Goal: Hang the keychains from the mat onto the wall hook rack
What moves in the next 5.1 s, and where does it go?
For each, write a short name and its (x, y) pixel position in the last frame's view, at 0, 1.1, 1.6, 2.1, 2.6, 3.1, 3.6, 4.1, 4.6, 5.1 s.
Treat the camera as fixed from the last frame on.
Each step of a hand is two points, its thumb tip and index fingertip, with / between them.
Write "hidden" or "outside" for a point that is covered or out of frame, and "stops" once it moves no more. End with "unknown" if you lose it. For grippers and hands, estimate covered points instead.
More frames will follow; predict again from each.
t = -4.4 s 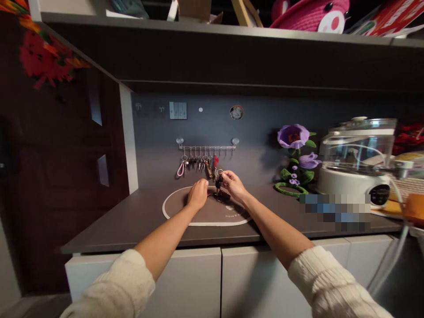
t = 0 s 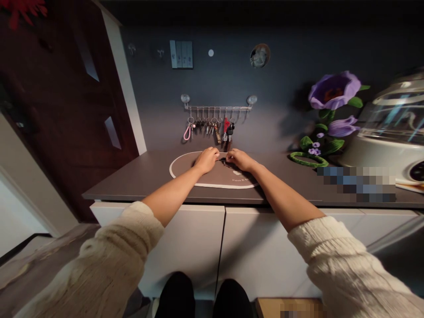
metal ring keychain with dark-headed keys: (225, 162) (222, 157) (220, 155) (223, 153) (241, 138) (243, 125) (240, 129) stops
left hand: (217, 154)/(219, 158) (220, 151)/(221, 154) (218, 147)/(219, 150) (219, 148)/(219, 151) (217, 149)/(218, 154) (216, 149)/(218, 154) (216, 149)/(217, 153) (215, 149)/(216, 153) (211, 146)/(213, 151) (202, 146)/(206, 148)
right hand: (228, 159)/(227, 162) (224, 147)/(223, 148) (222, 150)/(222, 151) (228, 145)/(228, 147) (242, 128)/(243, 133) (244, 115)/(244, 119) (242, 119)/(241, 122) (243, 123)/(241, 126) (246, 127)/(244, 133) (237, 133)/(234, 133)

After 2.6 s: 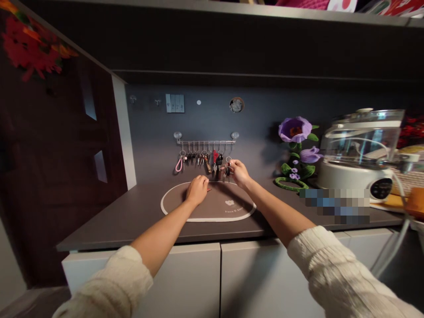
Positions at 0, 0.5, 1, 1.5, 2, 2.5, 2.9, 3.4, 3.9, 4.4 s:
metal ring keychain with dark-headed keys: (228, 169) (229, 156) (227, 159) stops
left hand: (207, 180)/(208, 184) (207, 179)/(208, 184) (206, 179)/(208, 183) (205, 179)/(207, 183) (202, 177)/(204, 181) (193, 177)/(196, 179) (198, 185)/(199, 188) (200, 192)/(201, 194) (198, 184)/(200, 187) (196, 179)/(199, 182)
right hand: (228, 160)/(230, 163) (229, 147)/(229, 151) (228, 150)/(227, 153) (228, 153)/(227, 156) (231, 157)/(230, 162) (225, 163)/(222, 163) (212, 184)/(209, 183) (210, 191)/(205, 191) (207, 190)/(205, 188) (204, 184)/(203, 183)

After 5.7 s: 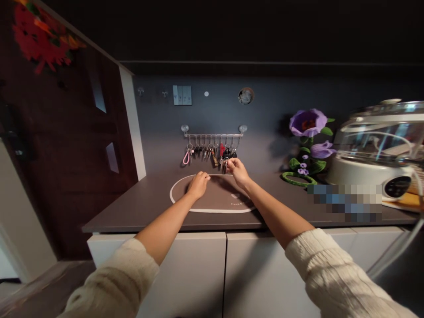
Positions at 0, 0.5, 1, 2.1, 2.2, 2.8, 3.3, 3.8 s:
small red-orange tag keychain: (226, 165) (246, 151) (243, 150) (241, 151) stops
left hand: (208, 177)/(209, 181) (210, 179)/(212, 183) (210, 178)/(211, 182) (212, 176)/(207, 163) (212, 179)/(204, 159) (206, 197)/(189, 167) (196, 170)/(184, 156) (203, 151)/(195, 150)
right hand: (228, 160)/(228, 162) (245, 146)/(247, 146) (241, 146)/(243, 146) (237, 163)/(237, 161) (233, 166)/(234, 159) (227, 192)/(237, 165) (235, 162)/(242, 154) (227, 150)/(236, 147)

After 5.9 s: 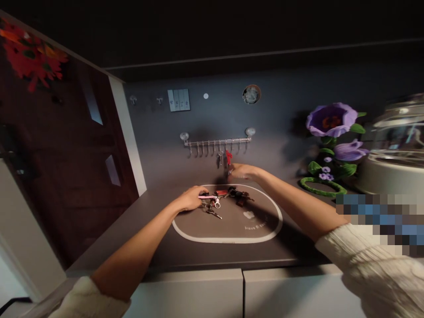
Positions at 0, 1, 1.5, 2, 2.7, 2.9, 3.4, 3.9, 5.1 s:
pink loop keychain: (209, 198) (204, 200) (204, 200) (204, 200) (204, 200) (204, 200) (204, 200) (205, 200) (199, 185)
keychain with bright red charm: (229, 159) (224, 161) (220, 196) stops
left hand: (203, 202)/(210, 194) (210, 201)/(212, 194) (212, 213)/(205, 205) (187, 183)/(186, 209) (192, 177)/(186, 198) (198, 172)/(192, 185) (207, 189)/(208, 190) (205, 197)/(206, 197) (197, 178)/(198, 180)
right hand: (227, 179)/(226, 172) (219, 167)/(221, 168) (228, 210)/(229, 207) (248, 178)/(255, 203) (237, 170)/(242, 193) (228, 162)/(226, 183) (215, 176)/(216, 179) (215, 182)/(214, 184) (212, 180)/(213, 187)

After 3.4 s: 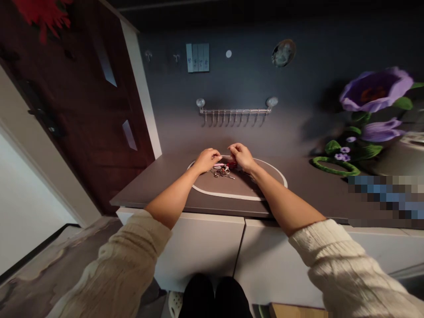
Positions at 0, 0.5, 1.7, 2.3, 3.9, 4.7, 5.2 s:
pink loop keychain: (219, 165) (218, 165) (215, 151) (218, 149) (211, 155) (200, 131) (202, 134)
left hand: (220, 158)/(220, 159) (217, 164)/(218, 165) (212, 146)/(213, 149) (212, 143)/(213, 146) (209, 140)/(212, 144) (197, 143)/(202, 145) (196, 144)/(201, 144)
right hand: (229, 146)/(230, 149) (229, 152)/(227, 154) (226, 149)/(226, 156) (228, 148)/(227, 151) (218, 141)/(220, 144) (208, 118)/(206, 122) unknown

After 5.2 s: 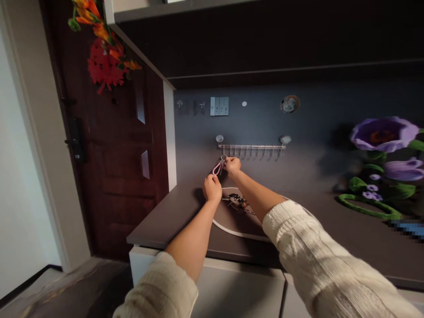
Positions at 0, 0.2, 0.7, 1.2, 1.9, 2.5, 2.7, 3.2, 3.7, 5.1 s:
small bunch of silver keys: (234, 201) (234, 201) (234, 201) (234, 201) (234, 201) (234, 203) (233, 201) (234, 193) (233, 190) (239, 174)
left hand: (214, 176)/(218, 177) (214, 176)/(218, 177) (214, 176)/(217, 177) (225, 182)/(226, 183) (236, 200)/(235, 200) (233, 195)/(234, 197) (233, 192)/(234, 194) (232, 186)/(234, 188) (231, 183)/(232, 184) (224, 180)/(226, 184)

